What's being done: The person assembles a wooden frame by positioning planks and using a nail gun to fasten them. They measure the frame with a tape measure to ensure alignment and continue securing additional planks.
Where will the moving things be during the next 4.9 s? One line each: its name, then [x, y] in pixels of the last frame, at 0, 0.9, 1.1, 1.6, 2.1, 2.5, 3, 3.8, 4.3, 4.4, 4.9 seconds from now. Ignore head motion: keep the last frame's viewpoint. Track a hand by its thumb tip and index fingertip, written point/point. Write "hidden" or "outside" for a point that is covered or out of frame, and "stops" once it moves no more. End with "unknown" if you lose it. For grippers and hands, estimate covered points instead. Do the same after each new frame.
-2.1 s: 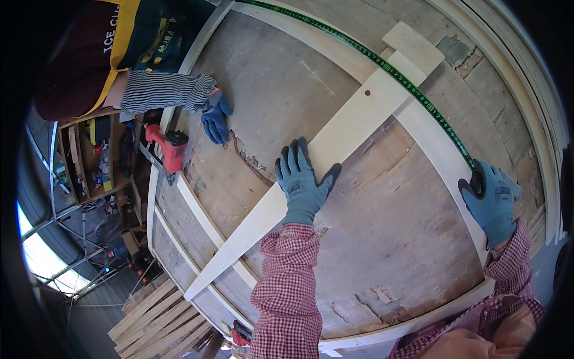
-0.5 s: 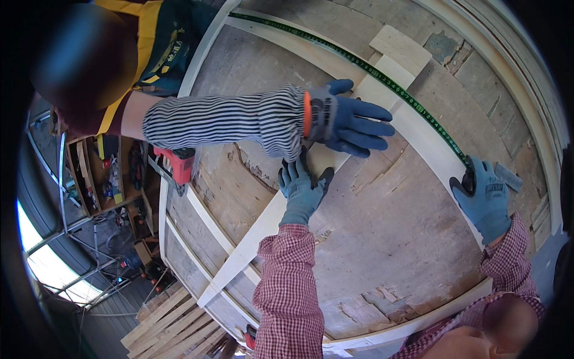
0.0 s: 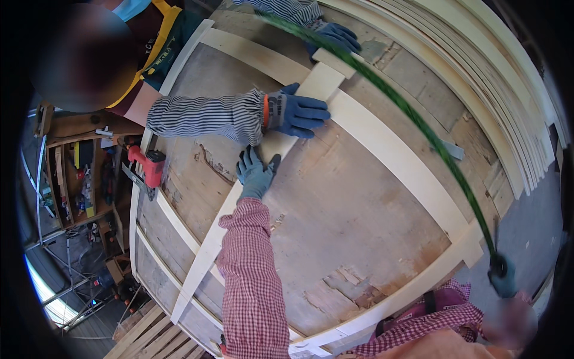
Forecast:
green tape measure with black case: [498, 265] [486, 288] [487, 286] [487, 286] [484, 288] [482, 288] [482, 288] [476, 303] [477, 277] [476, 277] [473, 295]
long pale wooden plank: [235, 199] [253, 164] [251, 160] [240, 160] [239, 159] [239, 158] [240, 159] [234, 189] [233, 195] [234, 193] [230, 209]
left hand: [278, 158]/[249, 145] [267, 155]/[243, 142] [260, 153]/[239, 141] [251, 148]/[231, 138] unknown
right hand: [491, 276]/[495, 257] [481, 297]/[485, 284] [480, 294]/[485, 279] [480, 290]/[485, 276] [476, 291]/[486, 276] [475, 291]/[486, 276] [474, 291]/[486, 276] [472, 305]/[479, 292] [473, 281]/[478, 268] [473, 280]/[476, 267] [471, 298]/[473, 283]

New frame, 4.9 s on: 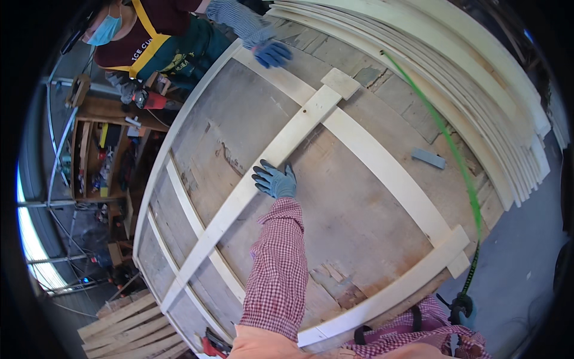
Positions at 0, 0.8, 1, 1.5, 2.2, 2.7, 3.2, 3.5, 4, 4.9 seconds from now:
green tape measure with black case: [461, 307] [454, 274] [449, 258] [452, 256] [453, 250] [434, 326] outside outside outside outside
long pale wooden plank: [238, 199] [191, 261] stops
small wooden block: [341, 83] [341, 83] [341, 83] [349, 86] [333, 276] [318, 275] stops
left hand: [286, 164]/[259, 162] [348, 227]/[318, 212] [355, 151]/[316, 123] [366, 104]/[337, 69] [355, 286]/[307, 283] [348, 316]/[331, 289] outside outside outside [199, 354]/[196, 352]
right hand: [458, 311]/[461, 295] [448, 286]/[450, 272] [443, 270]/[443, 257] [450, 266]/[441, 256] [446, 250]/[441, 245] [426, 319]/[425, 319] outside/[299, 356] outside outside outside

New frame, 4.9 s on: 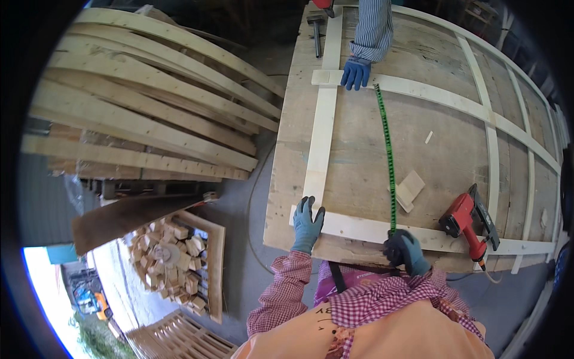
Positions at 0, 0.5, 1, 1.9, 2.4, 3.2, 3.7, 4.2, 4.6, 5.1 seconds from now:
green tape measure with black case: [396, 248] [350, 225] [334, 218] [350, 146] [341, 134] [344, 126] [336, 128] [335, 130] [333, 133] [331, 134]
long pale wooden plank: [489, 116] [489, 116] [489, 116] [489, 116] [489, 116] [489, 116] [364, 86] [359, 86] stops
left hand: [324, 211]/[313, 201] [341, 173]/[345, 166] [336, 69]/[342, 76] [316, 105]/[309, 89] [322, 104]/[314, 91] [317, 110]/[311, 92] [319, 98]/[328, 72] [319, 94]/[328, 72] stops
right hand: [396, 236]/[391, 236] [349, 216]/[349, 214] [333, 211]/[335, 206] [350, 136]/[350, 137] [338, 120]/[341, 125] [337, 119]/[349, 125] [330, 126]/[344, 125] [330, 129]/[344, 127] [328, 132]/[345, 130] [327, 133]/[344, 130]

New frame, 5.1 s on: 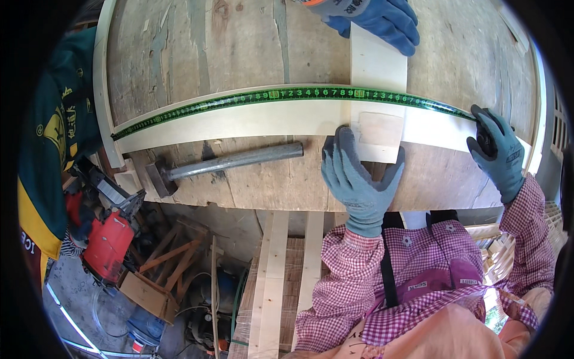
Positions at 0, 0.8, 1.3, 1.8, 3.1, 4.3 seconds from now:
green tape measure with black case: [485, 138] [482, 137] [482, 137] [523, 161] [536, 177] [527, 176]
long pale wooden plank: [378, 61] [376, 61] [377, 58] outside outside hidden
left hand: [397, 153]/[345, 133] [397, 152]/[347, 132] [393, 153]/[358, 137] [363, 152]/[342, 126] [365, 136]/[365, 98] [330, 126]/[344, 99]
right hand: [474, 141]/[479, 111] [472, 142]/[478, 112] [472, 141]/[474, 108] [518, 175]/[518, 148] [533, 185]/[532, 172] [523, 179]/[527, 165]

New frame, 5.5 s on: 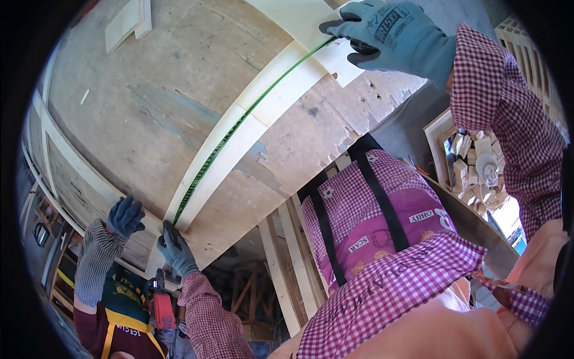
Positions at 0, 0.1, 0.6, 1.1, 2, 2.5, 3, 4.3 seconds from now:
green tape measure with black case: [361, 41] [367, 39] [363, 18] [369, 15] stops
right hand: [357, 58]/[334, 31] [360, 54]/[337, 25] [372, 23]/[372, 12] [373, 24]/[373, 15] [369, 22]/[372, 12] [369, 21]/[368, 11] [368, 23]/[366, 12] [369, 29]/[362, 14]

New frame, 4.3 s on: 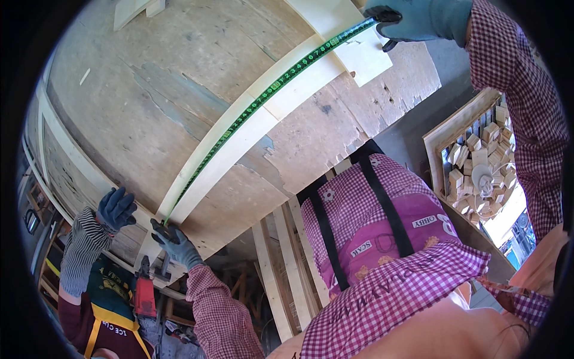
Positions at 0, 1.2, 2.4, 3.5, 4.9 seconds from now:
green tape measure with black case: [387, 18] [380, 19] [457, 18] [145, 201] [150, 193]
long pale wooden plank: [65, 142] hidden [97, 184] [129, 200] [142, 197]
right hand: [386, 32]/[379, 17] [380, 33]/[377, 19] [457, 30]/[429, 18] [149, 212]/[147, 194] [153, 207]/[150, 186]

